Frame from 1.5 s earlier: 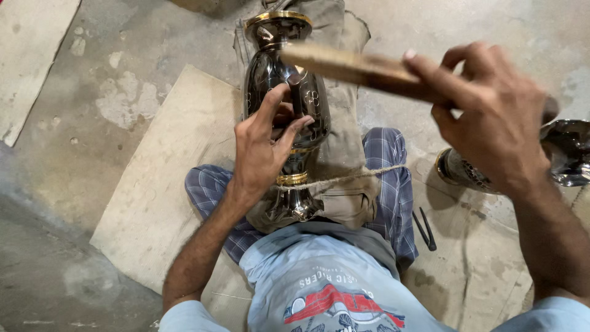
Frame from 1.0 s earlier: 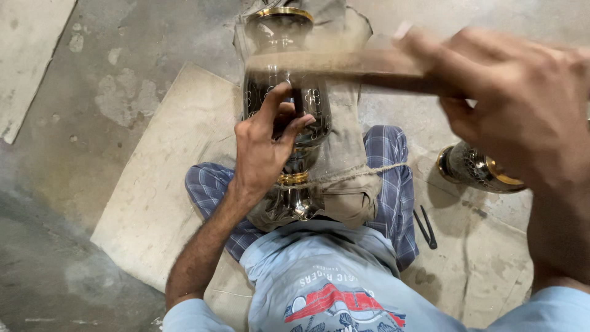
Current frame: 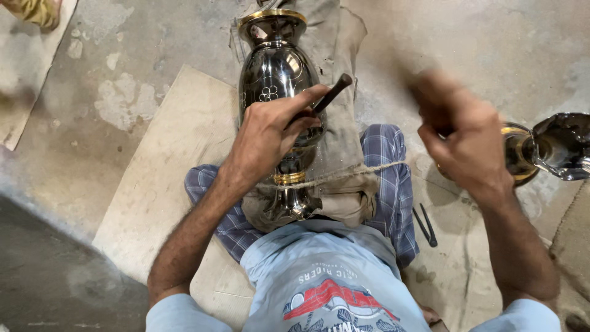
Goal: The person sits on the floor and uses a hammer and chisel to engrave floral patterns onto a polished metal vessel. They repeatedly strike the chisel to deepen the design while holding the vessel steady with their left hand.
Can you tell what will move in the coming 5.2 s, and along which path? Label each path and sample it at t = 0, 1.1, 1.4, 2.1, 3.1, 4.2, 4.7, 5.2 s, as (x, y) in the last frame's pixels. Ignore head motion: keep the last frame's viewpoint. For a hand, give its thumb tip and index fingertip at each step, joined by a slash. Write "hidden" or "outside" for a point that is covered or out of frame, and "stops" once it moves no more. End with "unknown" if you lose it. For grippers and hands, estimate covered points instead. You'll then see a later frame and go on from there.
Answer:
wooden mallet stick: (424, 92) (445, 131) (438, 162) (476, 119) (450, 129) (468, 19) (406, 12) (395, 33)
dark metal chisel: (329, 97) (353, 123) (353, 134) (348, 112) (353, 115) (313, 80) (298, 86) (293, 89)
left hand: (314, 122)/(324, 91) (325, 122)/(354, 112) (326, 125)/(354, 123) (317, 131)/(341, 105) (323, 129)/(352, 108) (310, 110)/(308, 75) (303, 115)/(292, 80) (301, 111)/(289, 78)
right hand: (421, 123)/(423, 83) (393, 164)/(418, 146) (381, 171)/(392, 170) (406, 158)/(428, 139) (419, 152)/(447, 129) (442, 50)/(454, 7) (434, 40)/outside (431, 51)/outside

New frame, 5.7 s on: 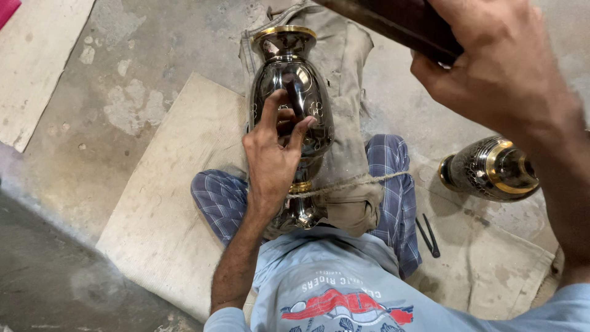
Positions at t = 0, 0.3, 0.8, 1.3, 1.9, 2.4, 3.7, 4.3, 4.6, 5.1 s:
wooden mallet stick: (406, 20) (392, 32) (415, 32) (428, 51) (391, 79) (394, 100) (447, 125) (452, 163) (426, 163) (445, 141)
dark metal chisel: (295, 98) (298, 99) (317, 88) (326, 90) (331, 94) (341, 113) (347, 127) (319, 87) (346, 92) (362, 127)
left hand: (309, 122)/(289, 95) (309, 119)/(296, 91) (311, 120)/(308, 83) (318, 121)/(319, 85) (320, 121)/(327, 86) (317, 133)/(335, 105) (318, 141)/(343, 116) (308, 112)/(319, 83) (324, 118)/(343, 90) (333, 138)/(363, 121)
right hand: (427, 45)/(389, 18) (420, 53)/(391, 14) (423, 64)/(408, 13) (429, 83)/(433, 45) (431, 104)/(426, 78) (423, 125)/(423, 99) (403, 143)/(413, 137) (392, 174)/(405, 167) (350, 185)/(359, 181) (386, 164)/(396, 167)

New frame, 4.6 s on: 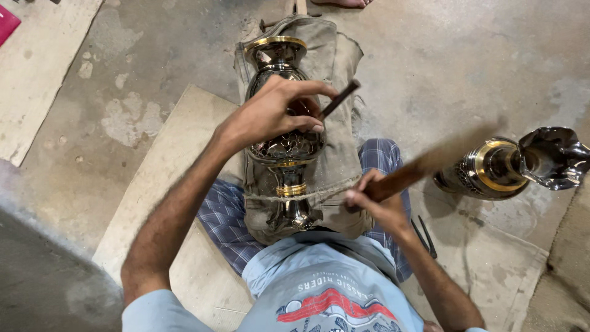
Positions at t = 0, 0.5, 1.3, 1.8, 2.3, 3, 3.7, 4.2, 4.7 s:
wooden mallet stick: (419, 166) (437, 145) (414, 144) (428, 119) (417, 74) (430, 32) (375, 43) (388, 47) (364, 13)
dark metal chisel: (338, 100) (355, 132) (354, 124) (351, 116) (340, 102) (313, 90) (297, 104) (293, 105) (292, 113)
left hand: (319, 125)/(336, 97) (328, 144)/(356, 126) (327, 142)/(354, 121) (324, 139)/(348, 111) (320, 132)/(329, 100) (314, 124)/(306, 89) (298, 130)/(291, 97) (306, 120)/(287, 96) (308, 125)/(287, 106)
right hand: (346, 190)/(355, 186) (381, 168)/(391, 171) (381, 174)/(390, 166) (401, 157)/(410, 147) (410, 122)/(415, 104) (420, 64)/(418, 4) (403, 57)/(365, 13) (430, 52)/(385, 18) (398, 43)/outside

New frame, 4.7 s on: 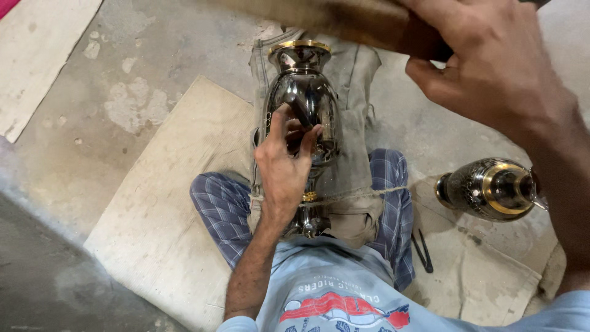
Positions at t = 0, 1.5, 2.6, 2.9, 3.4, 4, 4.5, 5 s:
wooden mallet stick: (387, 23) (406, 59) (402, 95) (399, 135) (415, 147) (453, 201) (385, 173) (417, 183)
dark metal chisel: (301, 114) (321, 94) (346, 100) (355, 112) (363, 129) (360, 162) (373, 144) (369, 158)
left hand: (316, 128)/(297, 107) (325, 123)/(317, 91) (329, 130)/(341, 94) (334, 138)/(354, 104) (336, 147)/(362, 122) (332, 158)/(365, 153) (342, 149)/(370, 143) (342, 158)/(372, 153)
right hand: (417, 56)/(387, 3) (441, 74)/(418, 27) (408, 148)/(413, 123) (399, 170)/(408, 142) (406, 182)/(413, 160) (403, 179)/(414, 175) (382, 199)/(391, 172) (394, 189)/(413, 180)

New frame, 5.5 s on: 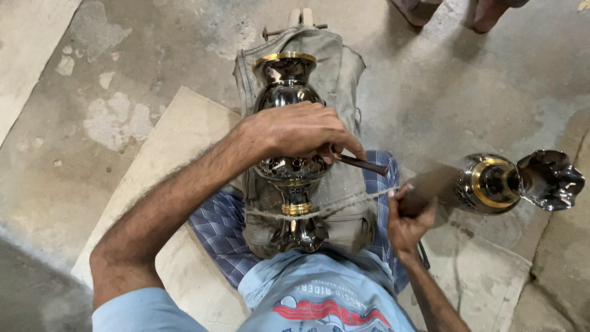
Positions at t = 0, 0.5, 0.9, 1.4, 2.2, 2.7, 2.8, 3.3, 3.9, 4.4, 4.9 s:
wooden mallet stick: (429, 189) (453, 194) (423, 172) (435, 154) (418, 69) (394, 53) (410, 41) (384, 57) (441, 88) (467, 133) (409, 169)
dark metal chisel: (360, 163) (360, 161) (360, 153) (358, 135) (328, 96) (313, 91) (311, 90) (331, 97) (347, 112) (359, 136) (360, 155)
left hand: (334, 158)/(364, 155) (334, 161)/(363, 151) (333, 154)/(360, 144) (318, 129)/(354, 123) (318, 128)/(324, 94) (319, 127)/(311, 89) (317, 129)/(306, 90) (321, 129)/(325, 92) (326, 141)/(341, 106) (329, 153)/(354, 130) (328, 154)/(354, 146)
right hand: (394, 187)/(406, 181) (397, 189)/(415, 183) (392, 184)/(406, 177) (399, 177)/(414, 164) (425, 102)/(435, 63) (427, 70)/(410, 28) (415, 75)/(410, 15) (415, 106)/(416, 56) (409, 136)/(425, 104) (404, 162)/(416, 154) (400, 177)/(415, 160)

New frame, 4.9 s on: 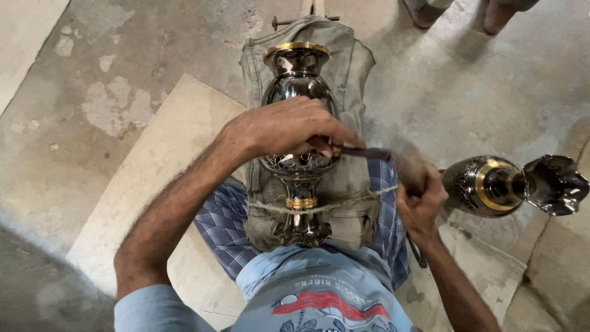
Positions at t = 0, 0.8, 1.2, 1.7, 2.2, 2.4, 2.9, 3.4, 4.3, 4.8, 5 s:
wooden mallet stick: (410, 168) (416, 154) (408, 173) (407, 171) (414, 159) (408, 161) (463, 144) (445, 146) (474, 59) (445, 51) (420, 47)
dark metal chisel: (363, 152) (370, 145) (368, 152) (366, 150) (364, 141) (363, 138) (363, 125) (361, 124) (345, 92) (327, 85) (323, 84)
left hand: (331, 149)/(358, 143) (338, 149)/(368, 139) (342, 149)/(370, 145) (334, 149)/(362, 147) (333, 146)/(363, 135) (333, 145)/(359, 135) (332, 142)/(359, 122) (333, 141)/(359, 118) (328, 125)/(339, 91) (325, 121)/(322, 84) (323, 122)/(317, 84)
right hand: (400, 175)/(416, 159) (386, 187)/(411, 161) (386, 189)/(400, 173) (391, 189)/(399, 175) (400, 188)/(415, 165) (402, 189)/(413, 164) (408, 178)/(436, 157) (415, 169)/(432, 158) (453, 112)/(482, 67) (438, 85)/(452, 32) (446, 75)/(432, 24)

